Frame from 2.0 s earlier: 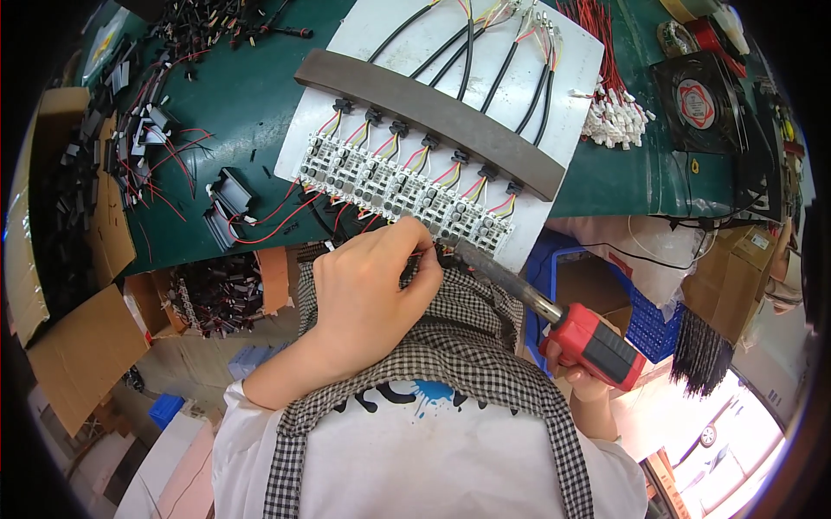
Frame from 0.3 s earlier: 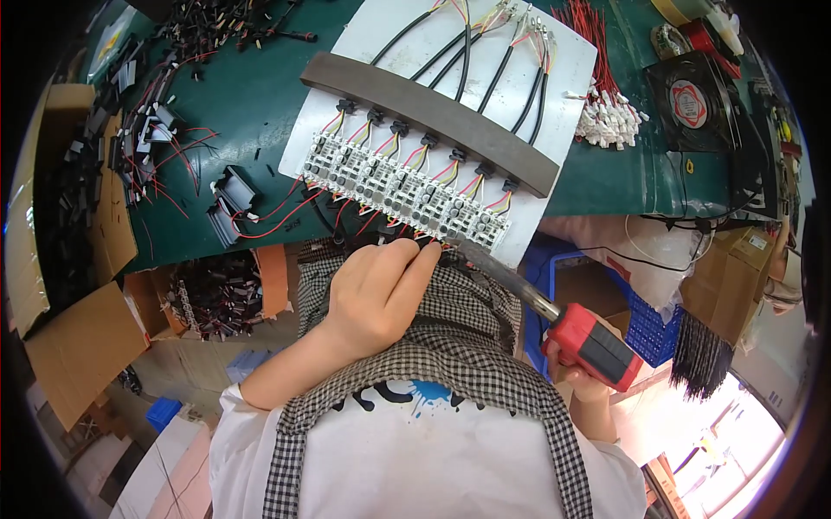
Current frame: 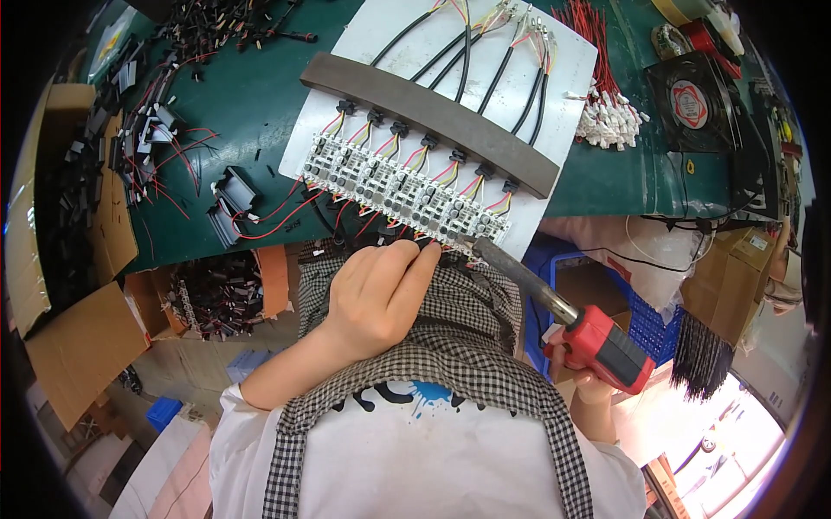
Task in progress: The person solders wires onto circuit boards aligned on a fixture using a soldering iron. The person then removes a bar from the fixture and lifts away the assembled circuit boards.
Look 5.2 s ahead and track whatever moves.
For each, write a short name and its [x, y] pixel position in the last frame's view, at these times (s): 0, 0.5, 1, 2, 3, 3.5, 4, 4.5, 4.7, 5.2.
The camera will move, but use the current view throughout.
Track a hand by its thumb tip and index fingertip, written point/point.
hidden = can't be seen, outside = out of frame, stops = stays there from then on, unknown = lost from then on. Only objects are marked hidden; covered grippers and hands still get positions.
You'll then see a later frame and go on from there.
red soldering gun: [600, 346] [623, 326] [627, 319] [634, 330] [613, 359] [594, 362] [600, 358] [612, 355] [615, 354] [605, 353]
small gray component with red and black wires: hidden hidden [158, 134] [172, 199] [427, 276] [439, 277] [438, 278] [440, 279] hidden hidden
left hand: [417, 268]/[428, 242] [432, 275]/[443, 249] [142, 143]/[148, 129] [146, 148]/[153, 144] [446, 274]/[441, 265] [453, 268]/[446, 260] [452, 268]/[446, 262] [447, 286]/[437, 278] [428, 270]/[432, 267] [445, 262]/[438, 253]
right hand: [569, 382]/[561, 327] [609, 363]/[595, 309] [609, 345]/[593, 300] [613, 360]/[606, 304] [592, 393]/[575, 338] [557, 394]/[566, 336] [554, 386]/[568, 333] [579, 390]/[570, 333] stops

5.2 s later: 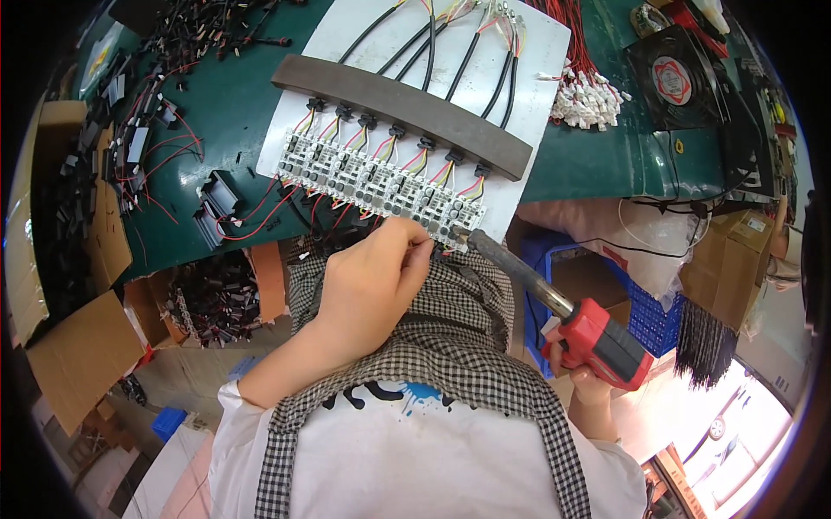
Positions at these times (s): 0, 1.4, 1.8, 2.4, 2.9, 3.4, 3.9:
red soldering gun: [599, 340] [585, 343] [594, 339] [696, 306] [706, 143] [708, 137] [718, 145]
long dark metal bar: [408, 106] [408, 106] [408, 106] [408, 106] [408, 106] [408, 106] [384, 100]
left hand: [424, 251]/[415, 242] [418, 250]/[422, 245] [418, 252]/[421, 241] [407, 251]/[411, 240] [373, 232]/[377, 227] [346, 217]/[347, 214] [335, 186]/[294, 136]
right hand: [576, 378]/[561, 323] [544, 373]/[551, 321] [547, 359]/[549, 334] [693, 334]/[680, 282] [713, 141]/[703, 135] [722, 137]/[721, 164] [391, 147]/[406, 94]

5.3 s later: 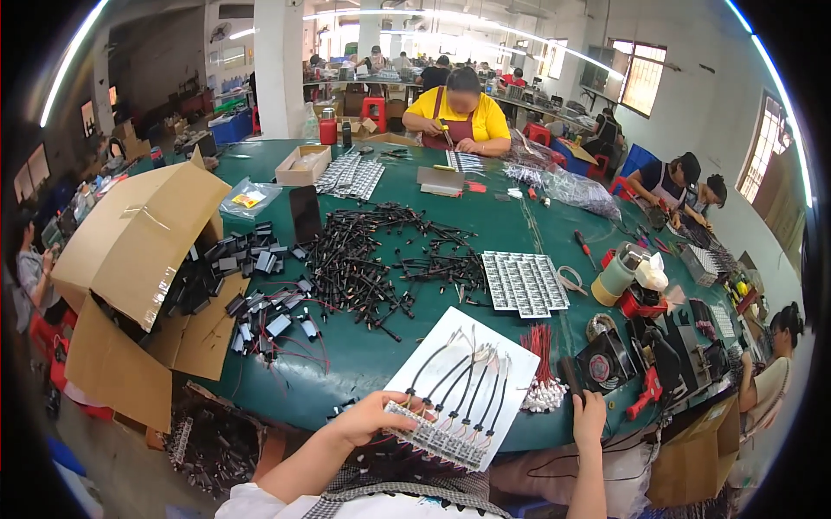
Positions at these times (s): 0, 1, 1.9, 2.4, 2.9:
long dark metal bar: [573, 383] [574, 366] [574, 376] [573, 382] [555, 393]
circuit board strip with attached cables: [435, 439] [170, 494] [172, 436] hidden hidden
left hand: [414, 424]/[423, 410] [131, 506]/[126, 489] [160, 449]/[157, 447] [335, 413]/[339, 404] [330, 428]/[328, 422]
right hand: [575, 398]/[585, 392] [575, 386]/[588, 377] [587, 390]/[596, 376] [567, 399]/[572, 377] [542, 423]/[545, 400]

